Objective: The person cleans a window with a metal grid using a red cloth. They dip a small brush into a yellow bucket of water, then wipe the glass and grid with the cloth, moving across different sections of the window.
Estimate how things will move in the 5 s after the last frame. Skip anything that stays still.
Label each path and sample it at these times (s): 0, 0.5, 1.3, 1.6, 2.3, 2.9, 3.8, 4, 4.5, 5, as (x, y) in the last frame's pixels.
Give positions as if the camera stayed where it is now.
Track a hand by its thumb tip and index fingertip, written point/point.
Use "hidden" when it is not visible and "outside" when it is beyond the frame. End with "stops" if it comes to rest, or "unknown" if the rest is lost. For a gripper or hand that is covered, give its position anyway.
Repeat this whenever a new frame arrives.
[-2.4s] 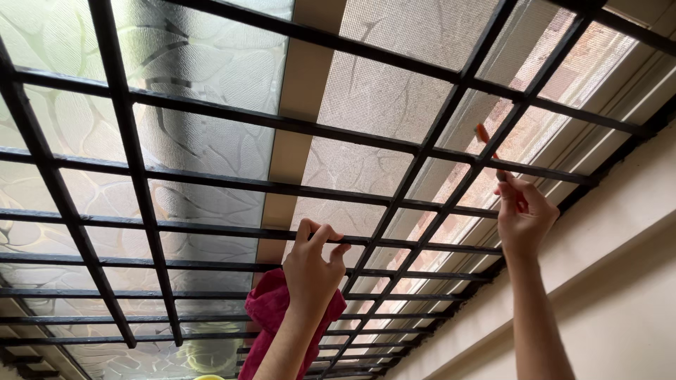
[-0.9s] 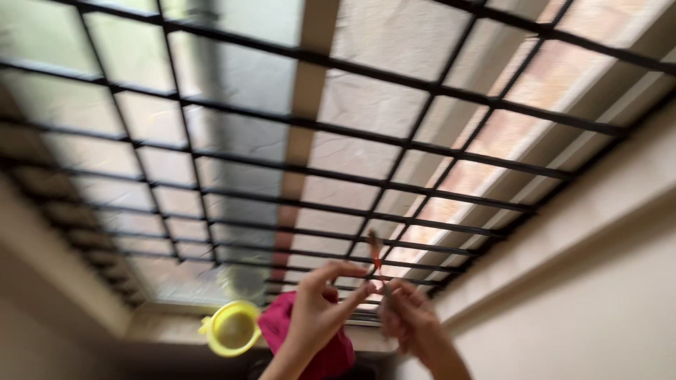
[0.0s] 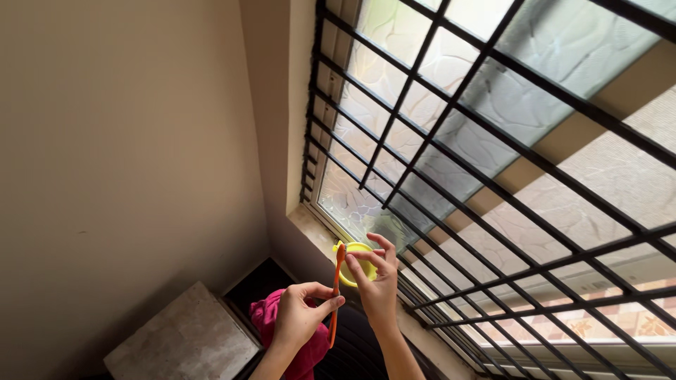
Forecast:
orange toothbrush: (336, 293) (322, 292) (343, 295) (348, 289) (368, 266) (376, 261) (376, 268) (377, 268) (373, 268) (433, 272)
red cloth: (285, 329) (277, 337) (305, 309) (328, 313) (331, 309) (330, 300) (332, 269) (341, 282) (337, 294) (385, 287)
left hand: (342, 301)/(335, 294) (327, 295)/(321, 292) (348, 302)/(344, 305) (349, 284)/(349, 287) (345, 281)/(342, 283) (349, 278)/(347, 279) (359, 248)/(356, 251) (357, 249)/(353, 253) (352, 264)/(348, 260) (402, 271)/(402, 270)
right hand: (347, 260)/(349, 255) (346, 252)/(348, 250) (364, 261)/(363, 257) (367, 257)/(370, 255) (368, 266)/(368, 264) (379, 266)/(380, 264) (390, 279)/(386, 276) (390, 278)/(387, 275) (379, 277)/(374, 267) (434, 290)/(435, 280)

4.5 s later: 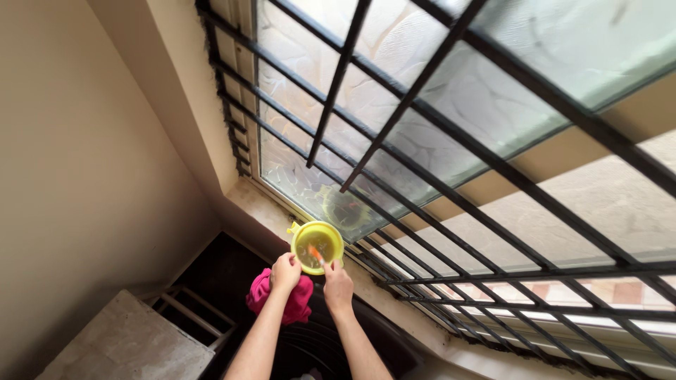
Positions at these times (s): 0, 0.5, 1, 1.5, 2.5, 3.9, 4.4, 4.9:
orange toothbrush: (323, 263) (409, 274) outside hidden outside outside outside (486, 339)
red cloth: (283, 297) (338, 285) (495, 312) (547, 284) (539, 271) (522, 292) (418, 332) (340, 369)
left hand: (299, 258)/(294, 253) (356, 263)/(358, 261) (548, 268)/(546, 256) (661, 251)/(632, 244) (653, 244)/(613, 241) (639, 244)/(626, 224) (477, 275)/(476, 265) (372, 288)/(379, 278)
right hand: (330, 273)/(324, 261) (393, 289)/(393, 276) outside unknown

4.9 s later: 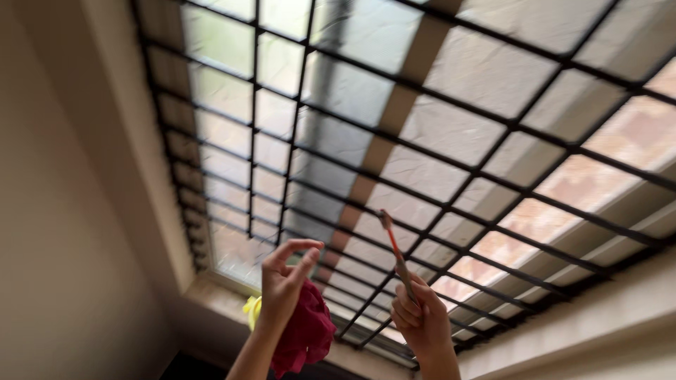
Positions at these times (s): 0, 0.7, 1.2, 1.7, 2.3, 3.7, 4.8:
orange toothbrush: (400, 262) (282, 316) (285, 314) (332, 301) (289, 332) (262, 295) (262, 295)
red cloth: (302, 327) outside (226, 360) (305, 334) outside (401, 370) (358, 313)
left hand: (313, 253)/(318, 247) (152, 353)/(158, 348) (221, 321)/(225, 318) (312, 294)/(314, 294) outside (388, 363)/(380, 345) (352, 313)/(362, 311)
right hand: (416, 282)/(398, 270) (273, 304)/(273, 304) (297, 300)/(296, 296) (352, 307)/(349, 299) (300, 322)/(299, 306) (419, 346)/(412, 335) (373, 263)/(380, 256)

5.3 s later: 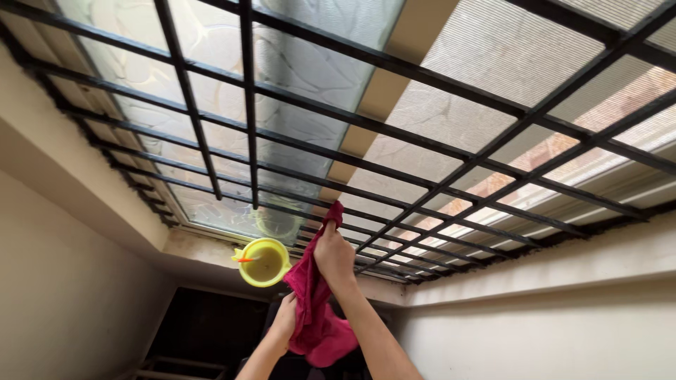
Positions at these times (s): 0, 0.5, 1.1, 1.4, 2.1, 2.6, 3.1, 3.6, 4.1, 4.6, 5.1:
red cloth: (315, 296) (322, 304) (253, 294) (284, 305) (266, 325) (222, 298) (249, 316) (239, 310) (267, 304) (305, 280) (261, 290)
left hand: (302, 296)/(315, 289) (314, 306)/(322, 296) (250, 290)/(265, 282) (279, 301)/(287, 292) (267, 317)/(278, 312) (209, 299)/(226, 286) (240, 311)/(255, 304) (227, 305)/(240, 295) (281, 301)/(286, 299) (307, 289)/(284, 261) (298, 249)/(286, 218)
right hand: (325, 237)/(332, 229) (332, 241)/(338, 230) (257, 221)/(256, 203) (292, 236)/(295, 223) (243, 251)/(250, 237) (215, 221)/(221, 211) (233, 241)/(240, 227) (236, 237)/(244, 230) (257, 251)/(258, 241) (312, 248)/(309, 239) (305, 238)/(305, 230)

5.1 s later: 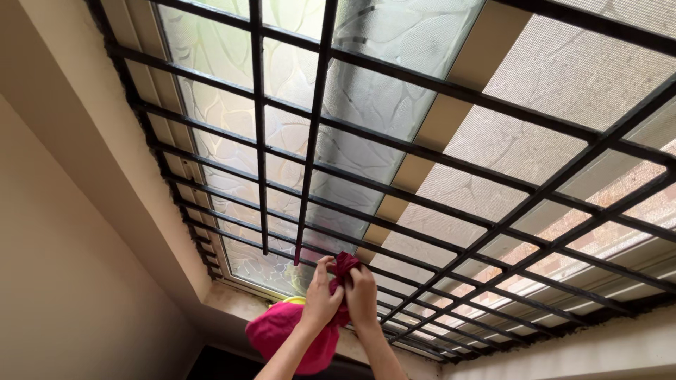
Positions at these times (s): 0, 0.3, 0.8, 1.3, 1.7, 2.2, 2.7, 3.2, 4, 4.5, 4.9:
red cloth: (306, 322) (329, 326) (342, 338) (419, 372) (417, 369) (388, 337) (381, 323) (342, 320) (363, 335) (426, 352) (428, 352)
left hand: (339, 286)/(330, 257) (344, 284)/(333, 268) (362, 309)/(370, 310) (416, 340)/(423, 334) (394, 310)/(394, 293) (394, 329)/(406, 321) (370, 299)/(388, 298) (330, 289)/(348, 286) (354, 306)/(371, 302) (422, 329)/(435, 319) (407, 326)/(427, 327)
right hand: (346, 276)/(346, 269) (354, 271)/(353, 265) (386, 308)/(403, 276) (443, 337)/(454, 332) (458, 344)/(458, 317) (361, 261)/(362, 252) (352, 235)/(354, 230) (302, 229)/(298, 223) (346, 251)/(339, 234) (429, 275)/(423, 254) (432, 278)/(430, 258)

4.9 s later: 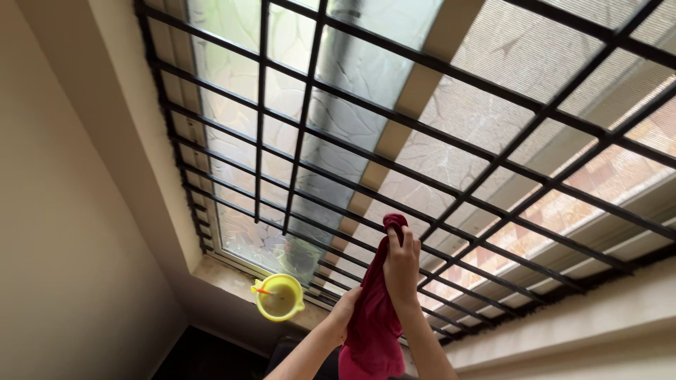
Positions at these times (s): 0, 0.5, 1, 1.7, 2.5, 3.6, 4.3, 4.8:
red cloth: (376, 311) (347, 304) (338, 302) (279, 276) (247, 276) (210, 275) (180, 231) (185, 221)
left hand: (362, 288)/(381, 293) (342, 288)/(362, 292) (328, 286)/(348, 289) (273, 259)/(294, 256) (238, 252)/(260, 247) (191, 235)/(210, 232) (158, 208)/(175, 208) (175, 205)/(188, 208)
right hand: (391, 246)/(392, 227) (358, 242)/(362, 223) (347, 243)/(341, 222) (275, 210)/(265, 181) (242, 185)/(245, 171) (217, 172)/(220, 165) (180, 146)/(189, 139) (183, 133)/(194, 125)

